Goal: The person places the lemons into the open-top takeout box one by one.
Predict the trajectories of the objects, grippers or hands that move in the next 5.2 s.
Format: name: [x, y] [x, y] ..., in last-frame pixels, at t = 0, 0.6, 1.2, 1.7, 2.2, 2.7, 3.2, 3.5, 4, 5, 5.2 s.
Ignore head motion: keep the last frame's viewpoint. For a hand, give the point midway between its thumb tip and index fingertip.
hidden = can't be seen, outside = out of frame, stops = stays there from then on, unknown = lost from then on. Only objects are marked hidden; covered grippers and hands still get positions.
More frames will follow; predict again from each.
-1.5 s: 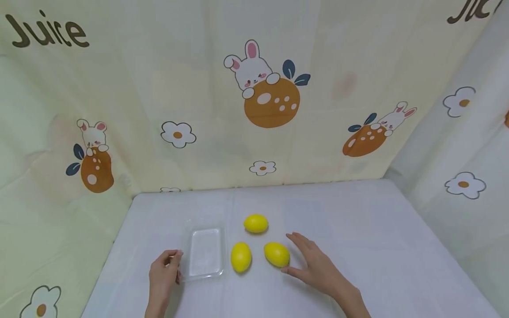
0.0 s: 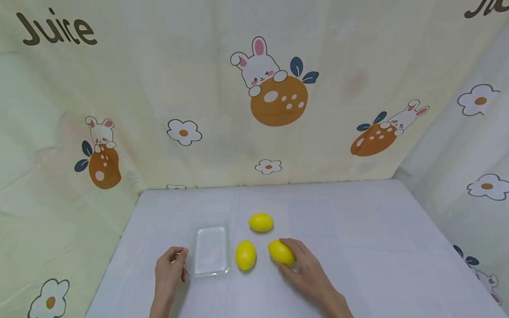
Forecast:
yellow lemon: [282, 253] [248, 246] [223, 246] [212, 254] [206, 259] stops
right hand: [286, 250] [254, 245] [232, 245] [218, 251] [212, 255] [213, 256] [216, 256] [218, 256] [233, 251] [264, 224] [264, 222]

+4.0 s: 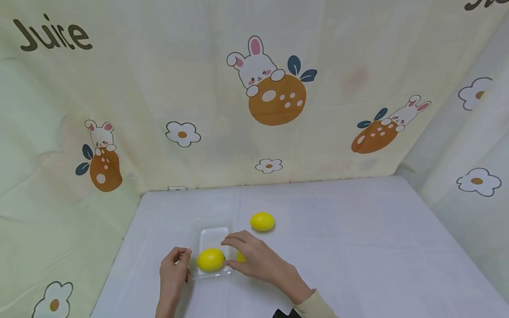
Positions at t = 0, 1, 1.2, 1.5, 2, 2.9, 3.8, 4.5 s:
yellow lemon: [262, 222] [262, 222] [261, 222] [261, 221] [261, 221] [256, 222] [214, 233] [212, 236]
right hand: [234, 251] [265, 224] [265, 221] [264, 219] [264, 219] [259, 221] [218, 231] [215, 234]

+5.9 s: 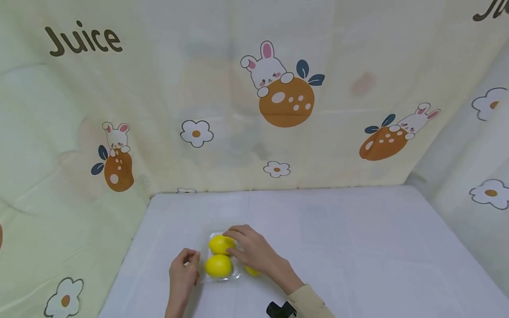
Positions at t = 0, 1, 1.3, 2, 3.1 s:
yellow lemon: [253, 269] [253, 269] [248, 256] [254, 252] [224, 240]
right hand: [235, 241] [250, 251] [249, 254] [255, 252] [227, 242]

